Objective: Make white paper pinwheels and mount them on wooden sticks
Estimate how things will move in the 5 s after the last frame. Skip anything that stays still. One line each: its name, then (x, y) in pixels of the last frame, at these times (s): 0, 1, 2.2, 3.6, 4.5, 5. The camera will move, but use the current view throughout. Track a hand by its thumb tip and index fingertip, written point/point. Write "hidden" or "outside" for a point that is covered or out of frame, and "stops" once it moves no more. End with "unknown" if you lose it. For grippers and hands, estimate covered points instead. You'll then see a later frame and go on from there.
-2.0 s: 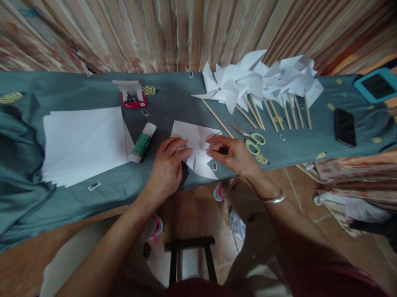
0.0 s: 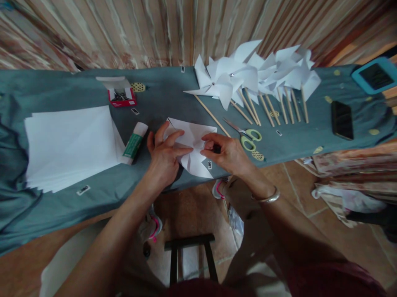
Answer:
white paper pinwheel without a stick: (195, 148) (186, 151) (188, 148) (177, 146) (178, 145) (181, 145)
left hand: (176, 150)/(192, 152) (172, 168)/(164, 143) (177, 161)/(186, 154) (162, 150)/(169, 136) (169, 150)/(176, 142) (180, 144)/(181, 149)
right hand: (203, 152)/(200, 143) (205, 133)/(203, 123) (212, 164)/(198, 156) (196, 154)/(188, 151) (187, 148)/(182, 137) (187, 148)/(181, 140)

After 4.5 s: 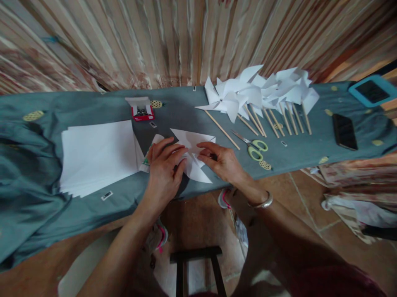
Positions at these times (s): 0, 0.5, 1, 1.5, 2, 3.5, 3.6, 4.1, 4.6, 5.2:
white paper pinwheel without a stick: (192, 154) (194, 154) (192, 153) (190, 154) (192, 154) (193, 153) (191, 153) (190, 154) (195, 155) (202, 153)
left hand: (185, 159)/(191, 152) (194, 154)/(195, 158) (182, 149)/(187, 143) (182, 155)/(187, 153) (187, 159)/(189, 157) (188, 159)/(191, 154) (184, 160)/(188, 152) (191, 180)/(190, 159) (182, 169)/(185, 146) (181, 153)/(188, 132)
right hand: (200, 157)/(195, 147) (200, 157)/(195, 149) (204, 156)/(201, 148) (202, 157)/(199, 147) (202, 156)/(200, 148) (201, 156)/(198, 147) (201, 157)/(198, 146) (210, 138)/(204, 129) (224, 153)/(219, 150) (232, 165)/(222, 153)

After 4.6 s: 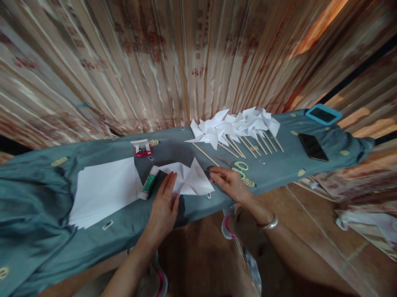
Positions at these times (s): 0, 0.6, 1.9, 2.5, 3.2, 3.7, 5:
left hand: (176, 193)/(177, 173) (175, 180)/(180, 162) (176, 182)/(188, 177) (181, 188)/(195, 188) (176, 180)/(184, 175) (178, 178)/(185, 174) (189, 182)/(191, 180)
right hand: (210, 176)/(207, 173) (218, 186)/(209, 176) (206, 203)/(197, 188) (202, 189)/(197, 188) (197, 179)/(194, 176) stops

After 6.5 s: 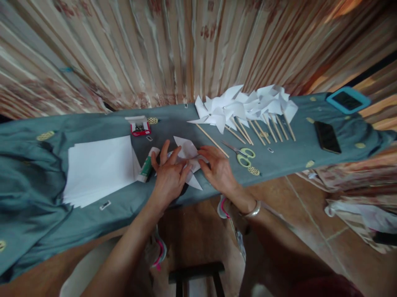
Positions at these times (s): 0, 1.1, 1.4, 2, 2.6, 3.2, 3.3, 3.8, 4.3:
left hand: (190, 165)/(190, 165) (162, 172)/(165, 176) (145, 167)/(145, 157) (158, 177)/(161, 167) (159, 179)/(164, 169) (152, 180)/(155, 168) (152, 181)/(154, 168) (154, 178)/(157, 166) (144, 173)/(148, 161)
right hand: (199, 160)/(195, 154) (221, 147)/(218, 140) (214, 145)/(211, 138) (222, 137)/(218, 136) (154, 137)/(150, 138) (141, 129)/(141, 130) (141, 129)/(142, 130) (141, 128)/(141, 128) (143, 124)/(142, 128)

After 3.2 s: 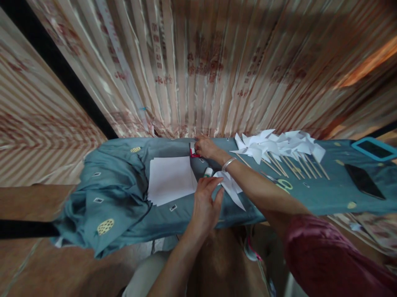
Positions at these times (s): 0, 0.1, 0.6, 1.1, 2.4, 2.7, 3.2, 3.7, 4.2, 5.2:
white paper pinwheel without a stick: (228, 184) (228, 184) (228, 184) (228, 184) (228, 184) (228, 184) (228, 184) (228, 184) (230, 179) (243, 181)
small metal thumbtack: hidden hidden hidden hidden (242, 173) (256, 181) (265, 198) hidden hidden (266, 183)
left hand: (221, 189)/(225, 179) (221, 189)/(225, 180) (222, 188)/(227, 178) (217, 182)/(220, 173) (250, 176)/(240, 176) (259, 185)/(255, 184) (269, 200)/(266, 202) (226, 187)/(225, 183) (230, 184)/(237, 181) (264, 184)/(251, 177)
right hand: (198, 151)/(196, 152) (198, 151)/(196, 152) (198, 150)/(196, 150) (202, 147)/(200, 150) (245, 175)/(241, 174) (259, 184)/(254, 180) (269, 199)/(266, 197) (257, 177)/(256, 179) (243, 176)/(242, 178) (269, 184)/(264, 183)

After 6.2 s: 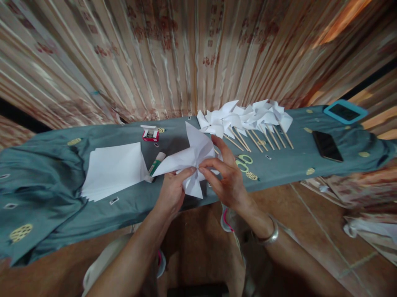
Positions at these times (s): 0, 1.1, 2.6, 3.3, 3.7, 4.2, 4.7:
left hand: (200, 167)/(194, 157) (199, 166)/(193, 156) (202, 169)/(198, 165) (198, 166)/(196, 158) (194, 164)/(193, 159) (198, 166)/(194, 155) (197, 166)/(195, 158)

